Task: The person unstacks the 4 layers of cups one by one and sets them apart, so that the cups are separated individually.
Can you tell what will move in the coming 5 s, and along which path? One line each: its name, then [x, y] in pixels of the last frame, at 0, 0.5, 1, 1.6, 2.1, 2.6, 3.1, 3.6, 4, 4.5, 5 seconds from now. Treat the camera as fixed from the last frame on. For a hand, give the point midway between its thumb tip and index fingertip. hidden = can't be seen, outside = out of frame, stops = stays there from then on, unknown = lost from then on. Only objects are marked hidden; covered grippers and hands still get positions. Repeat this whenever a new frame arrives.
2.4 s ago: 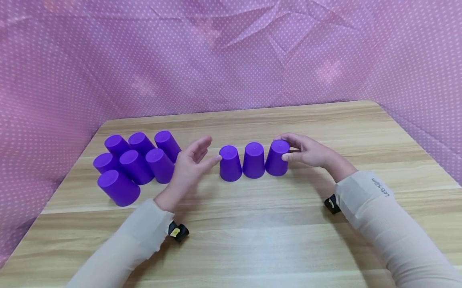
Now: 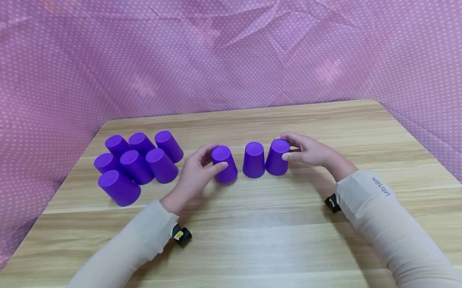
purple plastic cup: [224, 164] [210, 167] [182, 173] [161, 181] [144, 185] [142, 187] [142, 185] [139, 185] stops
left hand: [220, 153] [204, 156] [174, 162] [151, 171] [134, 175] [132, 176] [131, 176] [128, 169] [143, 157] [180, 147] [221, 145]

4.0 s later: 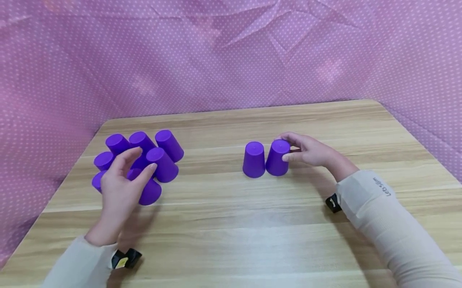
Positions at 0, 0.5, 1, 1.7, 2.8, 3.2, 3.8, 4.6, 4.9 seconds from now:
purple plastic cup: [254, 159] [254, 159] [254, 159] [254, 159] [255, 160] [239, 163] [202, 165] [178, 175] [173, 179]
left hand: [144, 158] [181, 148] [223, 146] [249, 148] [254, 150] [236, 152] [195, 155] [171, 165] [166, 168]

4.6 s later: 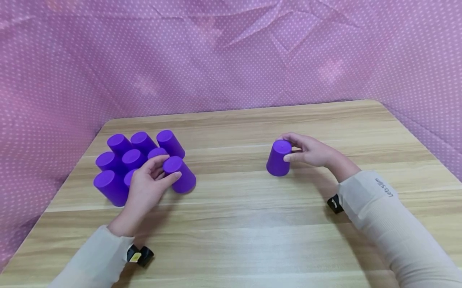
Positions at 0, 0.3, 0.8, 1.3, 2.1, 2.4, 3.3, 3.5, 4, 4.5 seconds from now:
purple plastic cup: [180, 174] [174, 178] [168, 182] stops
purple plastic cup: [279, 158] [279, 158] [279, 158] [279, 158] [267, 155] [253, 150] [205, 150] [197, 152] [185, 155] [183, 157]
left hand: [173, 164] [167, 167] [160, 172] stops
right hand: [278, 151] [277, 151] [277, 151] [277, 151] [264, 147] [250, 141] [197, 139] [189, 141] [176, 146] [174, 148]

